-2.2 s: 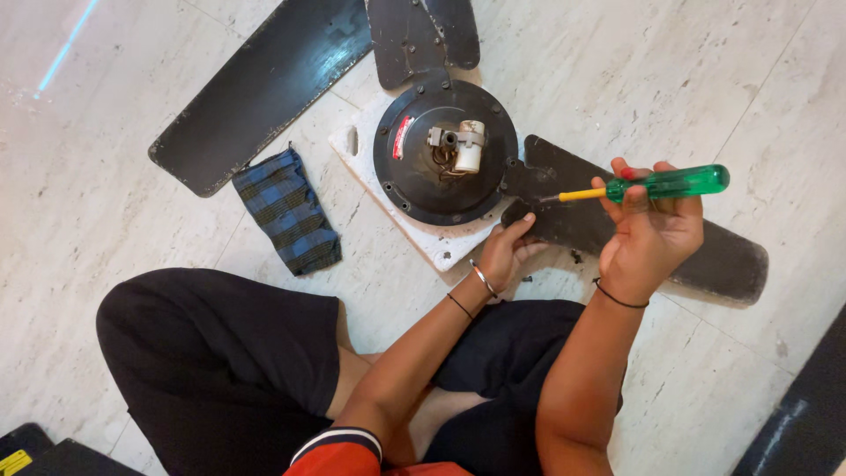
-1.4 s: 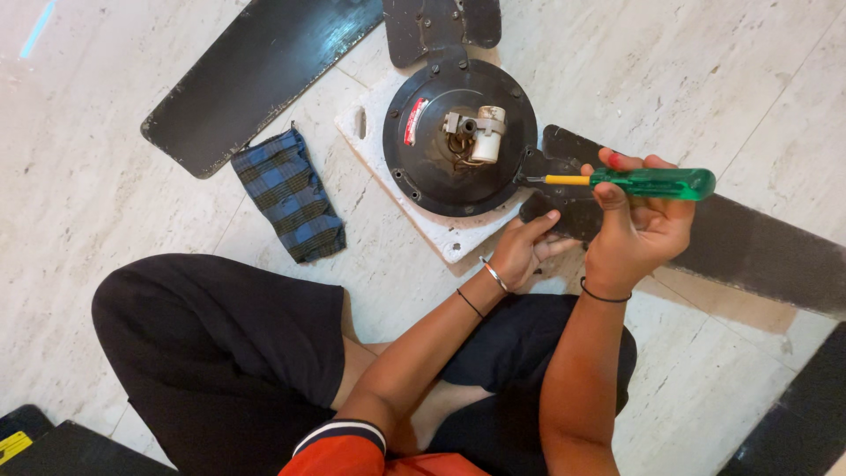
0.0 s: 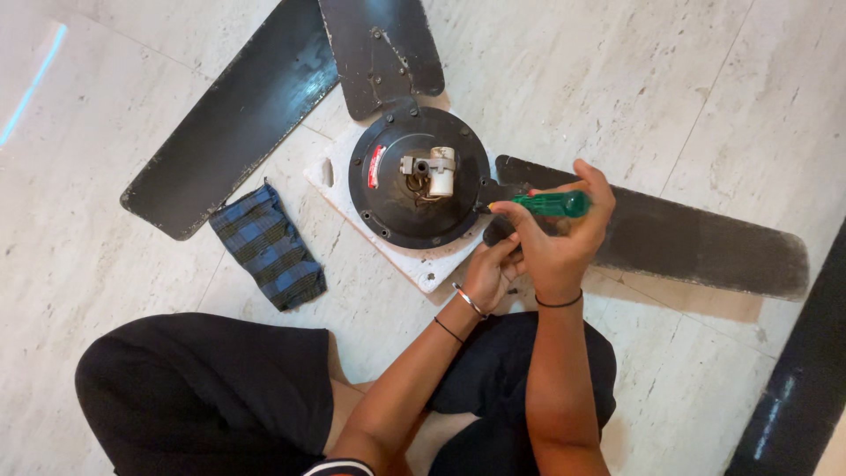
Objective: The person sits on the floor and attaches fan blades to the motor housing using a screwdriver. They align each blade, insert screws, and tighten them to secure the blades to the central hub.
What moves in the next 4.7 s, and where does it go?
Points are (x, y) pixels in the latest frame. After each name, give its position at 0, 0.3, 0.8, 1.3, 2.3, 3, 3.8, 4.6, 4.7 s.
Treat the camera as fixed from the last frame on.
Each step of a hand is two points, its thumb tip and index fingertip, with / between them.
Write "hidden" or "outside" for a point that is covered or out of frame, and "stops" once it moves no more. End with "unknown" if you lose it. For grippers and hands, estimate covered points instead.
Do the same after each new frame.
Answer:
right hand: (502, 199)/(566, 174) (498, 211)/(566, 177) (540, 197)/(552, 173) (544, 213)/(545, 197) (555, 208)/(565, 196) (548, 213)/(546, 180) (548, 205)/(556, 185) (559, 202)/(579, 197) (555, 201)/(575, 196)

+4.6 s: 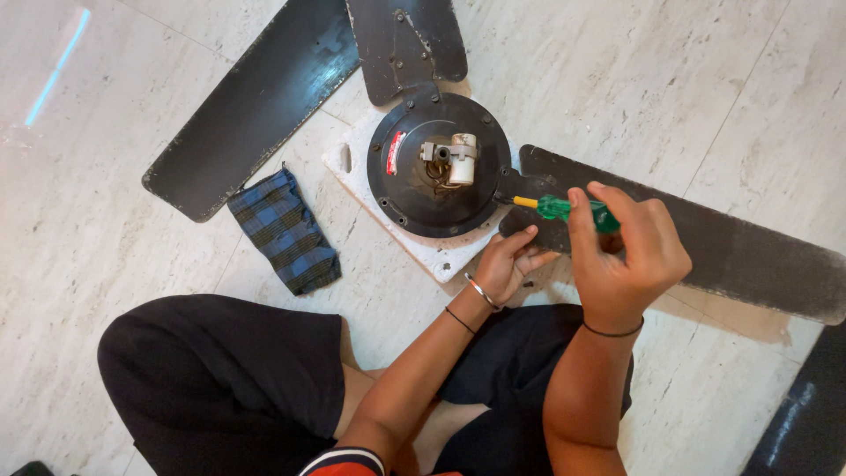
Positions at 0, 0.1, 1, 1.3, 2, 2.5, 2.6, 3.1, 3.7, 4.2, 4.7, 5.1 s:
green-handled screwdriver: (558, 209) (559, 207) (555, 204) (552, 204) (552, 209) (553, 204) (552, 205) (551, 208) (575, 206) (581, 203) (570, 208) (544, 218)
right hand: (577, 192)/(599, 187) (574, 191)/(595, 186) (566, 198)/(599, 191) (589, 231)/(566, 196) (565, 204)/(587, 203) (558, 200)/(592, 196) (572, 202)/(596, 193) (557, 218)/(577, 197) (625, 175)/(625, 196) (605, 195)/(625, 203) (590, 204)/(614, 210) (568, 236)/(571, 228)

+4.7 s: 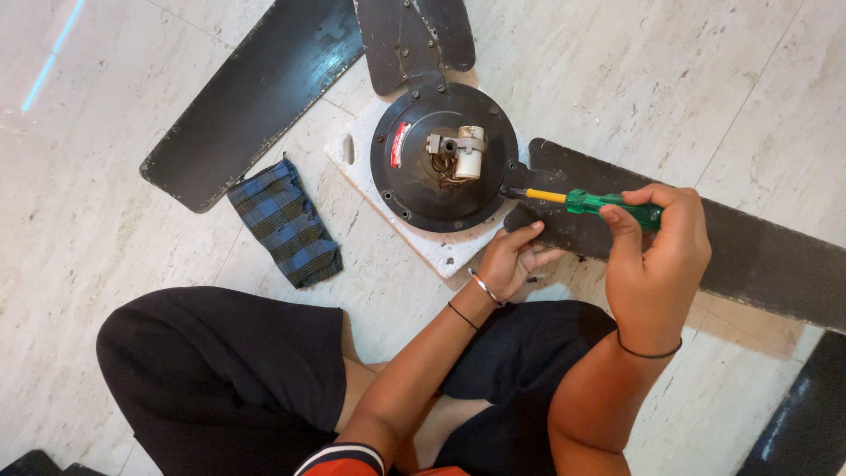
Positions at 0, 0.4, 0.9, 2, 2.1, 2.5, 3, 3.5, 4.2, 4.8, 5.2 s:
green-handled screwdriver: (586, 202) (558, 213) (553, 221) (573, 206) (571, 209) (587, 204) (585, 205) (579, 206) stops
dark brown fan blade: (703, 245) (699, 241) (698, 242) (697, 244) (698, 244) (701, 242) (703, 242) (704, 242) (706, 242) (694, 233) (710, 211)
left hand: (537, 224)/(553, 216) (536, 223)/(552, 218) (535, 225)/(549, 225) (539, 223)/(554, 215) (539, 223)/(555, 214) (538, 222)/(555, 213) (540, 220)/(557, 212) (540, 219)/(557, 210) (541, 219)/(558, 211) (534, 218)/(548, 213) (501, 276)/(494, 261)
right hand: (608, 199)/(633, 206) (583, 232)/(587, 224) (564, 237)/(574, 214) (606, 183)/(620, 206) (606, 192)/(618, 214) (617, 193)/(636, 211) (609, 194)/(635, 213) (598, 206)/(624, 224) (587, 197)/(617, 208) (564, 223)/(587, 210) (555, 207)/(576, 193)

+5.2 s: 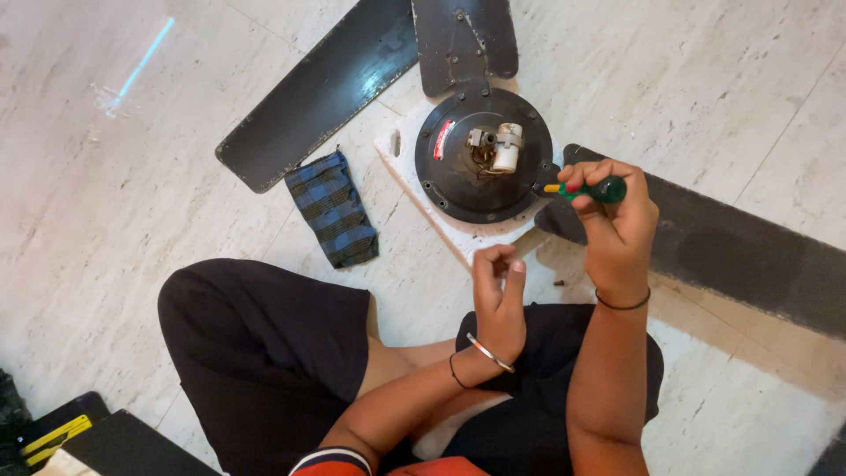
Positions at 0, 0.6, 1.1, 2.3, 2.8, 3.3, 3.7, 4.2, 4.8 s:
green-handled screwdriver: (584, 189) hidden hidden (524, 229) (547, 388) (538, 356) (626, 319) (673, 266) (690, 258)
left hand: (520, 264)/(515, 253) (638, 138)/(625, 144) (603, 131)/(575, 178) (529, 190)/(514, 213) (600, 356)/(570, 371) (545, 328)/(550, 345) (487, 265)/(471, 267) (517, 244)/(454, 196) (522, 229)/(468, 176)
right hand: (569, 191)/(587, 179) (567, 180)/(578, 154) (718, 277)/(722, 270) (552, 372)/(552, 366) outside (520, 365)/(519, 358) (595, 307)/(599, 311) (637, 234)/(653, 251) (655, 223)/(670, 242)

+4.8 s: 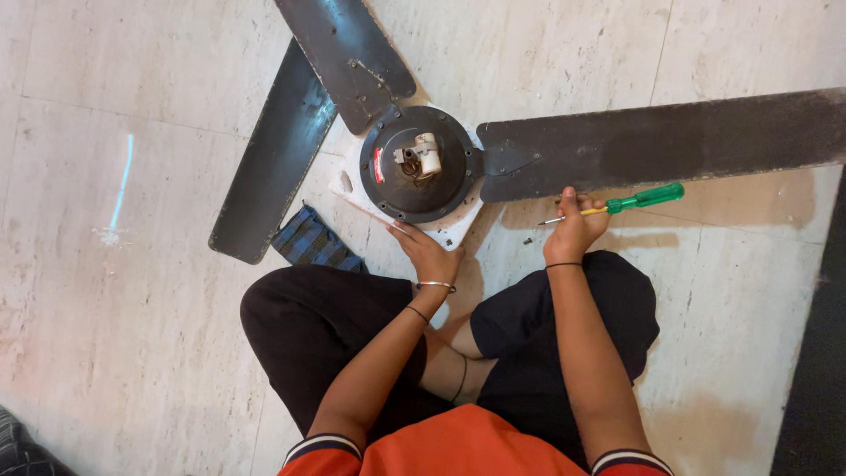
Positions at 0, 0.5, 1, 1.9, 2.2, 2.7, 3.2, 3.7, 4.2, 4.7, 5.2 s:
green-handled screwdriver: (613, 206) (608, 209) (620, 221) (423, 241) (420, 243) (408, 245) (425, 241) (415, 238) (415, 241) stops
small dark screw: hidden hidden hidden hidden hidden hidden (463, 197) (438, 169) (442, 171) (447, 173) hidden
left hand: (464, 245)/(396, 224) (461, 254)/(393, 231) (458, 255)/(389, 232) (424, 230)/(434, 237) (422, 231)/(432, 238) (415, 233)/(421, 243) (441, 240)/(438, 248) (431, 239)/(429, 251) (432, 244)/(428, 257) stops
right hand: (568, 190)/(591, 201) (562, 198)/(584, 209) (582, 205)/(593, 214) (506, 248)/(511, 234) (497, 264)/(497, 262) (544, 242)/(543, 241) (470, 201)/(464, 194) (450, 162)/(437, 158) (448, 162)/(442, 164) (452, 166)/(447, 165) (461, 176)/(458, 176)

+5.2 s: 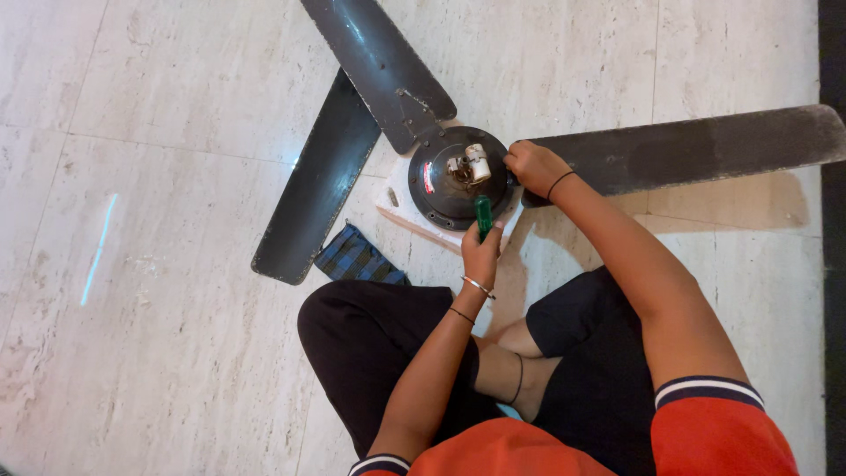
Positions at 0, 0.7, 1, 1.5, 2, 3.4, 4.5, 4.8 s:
green-handled screwdriver: (484, 223) (482, 221) (483, 222) (482, 219) (481, 219) hidden (576, 125) (568, 129)
right hand: (517, 167)/(514, 167) (525, 177)/(523, 169) (517, 170)/(518, 164) (512, 168)/(518, 165) (510, 161)/(515, 166) (511, 166)/(513, 161) (552, 142)/(564, 122) (542, 136)/(560, 116)

